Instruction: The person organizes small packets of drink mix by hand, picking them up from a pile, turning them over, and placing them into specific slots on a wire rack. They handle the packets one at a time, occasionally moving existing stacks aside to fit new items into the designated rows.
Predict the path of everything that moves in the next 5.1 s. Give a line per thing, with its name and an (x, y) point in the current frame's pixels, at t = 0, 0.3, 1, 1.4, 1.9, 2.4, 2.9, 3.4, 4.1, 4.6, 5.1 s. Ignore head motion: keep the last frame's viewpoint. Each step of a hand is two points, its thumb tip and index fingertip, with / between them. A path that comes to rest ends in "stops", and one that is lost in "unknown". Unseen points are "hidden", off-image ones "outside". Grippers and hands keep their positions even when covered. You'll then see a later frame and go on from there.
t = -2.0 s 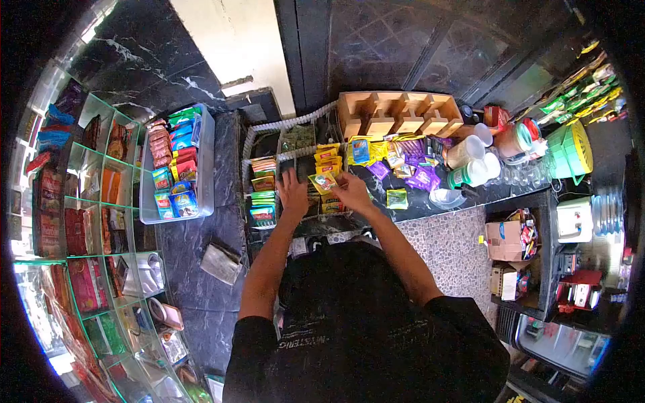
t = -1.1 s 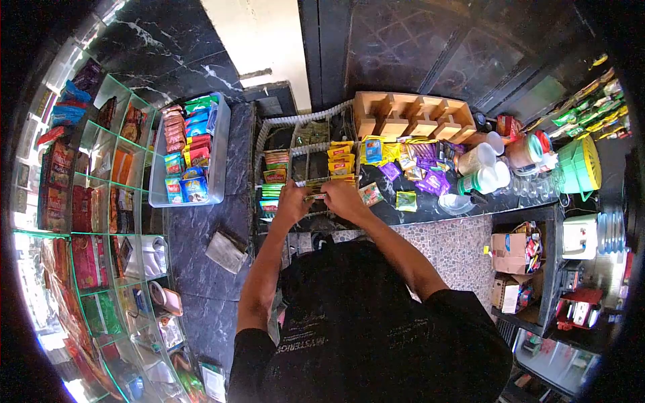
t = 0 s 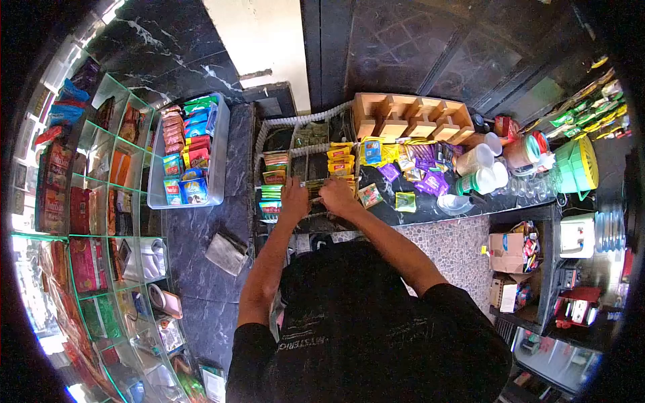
stack of yellow packets: (313, 184) (315, 184) (308, 192) (310, 192) (312, 195) (317, 192) (322, 190) (328, 187) stops
yellow-green drink mix packet: (405, 201) (405, 201) (405, 201) (405, 201) (405, 201) (405, 201) (405, 201) (405, 201) (404, 201) (409, 178) (391, 169)
left hand: (304, 203)/(302, 195) (304, 200)/(302, 195) (307, 207)/(304, 191) (309, 208)/(301, 187) (308, 201)/(307, 178) (307, 191)/(308, 176) (309, 193)/(310, 179) (318, 202)/(315, 179) (363, 175)/(364, 159) (390, 180)/(388, 170) (388, 166)/(393, 164)
right hand: (323, 198)/(327, 194) (326, 199)/(329, 195) (316, 201)/(318, 198) (323, 197)/(318, 179) (320, 194)/(317, 178) (322, 192)/(319, 179) (322, 191)/(319, 180) (330, 192)/(332, 177) (407, 209)/(412, 189) (416, 175)/(408, 178) (421, 167)/(423, 154)

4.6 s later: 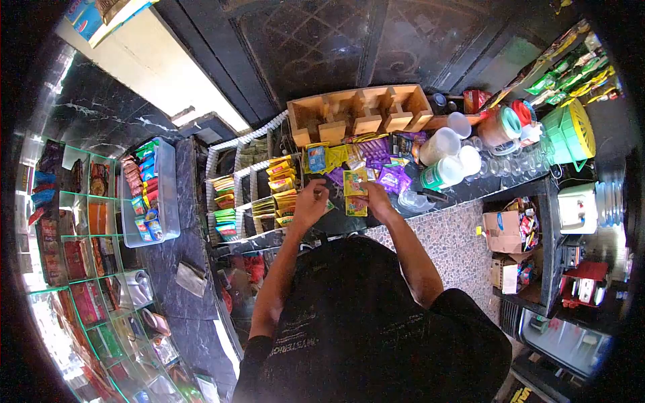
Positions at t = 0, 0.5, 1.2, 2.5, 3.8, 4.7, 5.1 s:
yellow-green drink mix packet: (355, 182) (325, 180) (304, 199) (327, 182) (319, 188) (315, 179) (314, 180)
yellow-green drink mix packet: (357, 206) (357, 206) (357, 204) (334, 180) (351, 176) (340, 169) (320, 183)
left hand: (325, 192)/(322, 181) (317, 179)/(325, 175) (303, 185)/(308, 182) (320, 186)/(325, 185) (311, 183)/(311, 178) stops
right hand: (359, 180)/(353, 183) (352, 176)/(355, 160) (357, 213)/(361, 193) (340, 176)/(335, 174) (357, 172)/(355, 176) (347, 167)/(348, 166) (323, 178)/(327, 169)

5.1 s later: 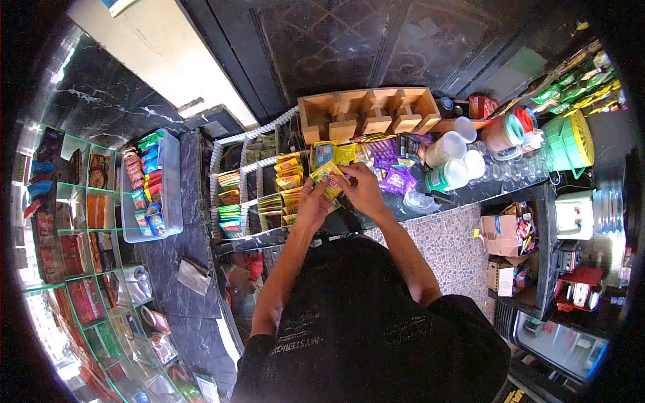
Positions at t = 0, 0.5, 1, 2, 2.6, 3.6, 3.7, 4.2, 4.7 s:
yellow-green drink mix packet: (326, 178) (324, 188) (297, 196) (265, 212) (268, 217) hidden hidden hidden hidden
yellow-green drink mix packet: (333, 181) (329, 191) (303, 198) (268, 212) (270, 218) hidden hidden hidden hidden
left hand: (324, 179)/(325, 172) (318, 182)/(320, 176) (299, 192)/(298, 182) (267, 221)/(263, 209) (265, 224)/(262, 211) (270, 215)/(268, 210) (264, 222)/(262, 216) (264, 219)/(263, 215) (262, 219)/(264, 210)
right hand: (337, 177)/(340, 167) (335, 181)/(337, 181) (313, 189)/(314, 185) (271, 218)/(272, 209) (270, 222)/(273, 214) (274, 215)/(273, 210) (275, 216)/(274, 212) (276, 219)/(277, 217) (275, 216)/(275, 211)

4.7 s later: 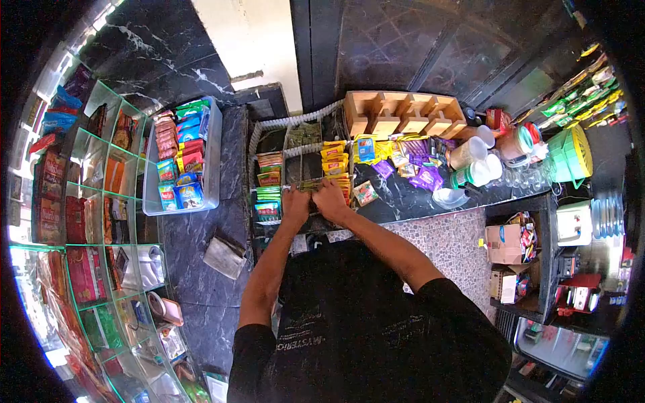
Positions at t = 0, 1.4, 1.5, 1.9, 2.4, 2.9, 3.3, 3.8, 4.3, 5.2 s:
stack of yellow packets: (310, 185) (312, 197) (312, 198) (312, 197) (315, 187) stops
bunch of purple packets: (416, 149) (416, 149) (416, 149) (416, 149) (416, 149) (416, 149) (416, 149) (420, 146) (399, 162) (408, 170)
left hand: (304, 203)/(306, 194) (301, 199)/(305, 176) (303, 197)/(307, 175) (304, 196)/(306, 176) (316, 190)/(311, 171) (358, 174)/(356, 161) (377, 176)/(374, 162) (384, 182)/(382, 170) (391, 188)/(387, 176) (390, 182)/(387, 171)
right hand: (320, 199)/(319, 194) (320, 191)/(316, 178) (319, 190)/(315, 176) (319, 191)/(317, 177) (324, 186)/(326, 168) (403, 170)/(409, 169) (419, 148)/(433, 160) (417, 142)/(421, 159) (389, 167)/(398, 164) (430, 143)/(429, 148)

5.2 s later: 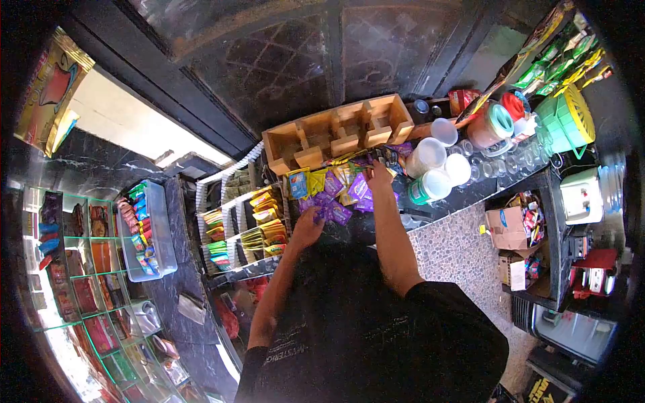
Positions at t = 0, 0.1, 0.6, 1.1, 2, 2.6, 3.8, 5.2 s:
yellow-orange drink mix packet: (345, 175) (345, 175) (326, 190) (313, 202) (310, 212) (332, 218) hidden hidden
green drink mix packet: hidden hidden (345, 173) (345, 173) (351, 172) (315, 207) (317, 214) (304, 218)
left hand: (323, 220)/(319, 207) (324, 218)/(319, 207) (306, 190)/(326, 191) (306, 207)/(307, 202) (317, 231)/(313, 218) (308, 211)/(308, 198) (314, 214)/(318, 212) (285, 223)/(286, 224)
right hand: (373, 158)/(375, 162) (373, 157)/(374, 162) (338, 199)/(332, 193) (342, 204)/(344, 195) (355, 174)/(356, 171) (345, 214)/(333, 210) (332, 215)/(337, 198) (315, 239)/(333, 225)

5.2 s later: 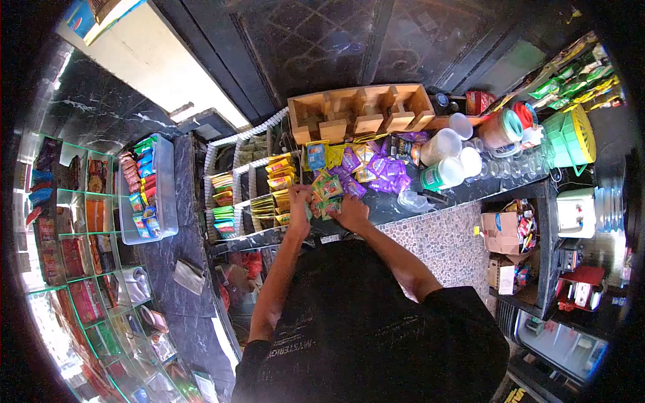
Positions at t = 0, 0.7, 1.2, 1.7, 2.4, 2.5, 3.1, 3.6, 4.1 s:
green and orange drink mix packet: (326, 208) (339, 193) (325, 190) (319, 191) (314, 199) (314, 199) (294, 194) (291, 198) (300, 201)
green drink mix packet: (326, 186) (328, 186) (318, 191) (311, 190) (318, 185) (318, 185) (321, 187) stops
left hand: (306, 189)/(307, 190) (330, 189)/(335, 185) (315, 191)/(320, 187) (310, 192)/(314, 192) (301, 190)/(301, 199) (302, 190)/(301, 199) (286, 190)/(289, 185) (285, 193)/(287, 188) (295, 196)/(292, 188)
right hand: (329, 212)/(347, 200) (345, 179)/(345, 172) (344, 177)/(345, 164) (321, 187)/(324, 178) (314, 197)/(318, 195) (311, 199)/(315, 195) (324, 186)/(328, 184) (324, 192)/(343, 176) (330, 178)/(333, 169)

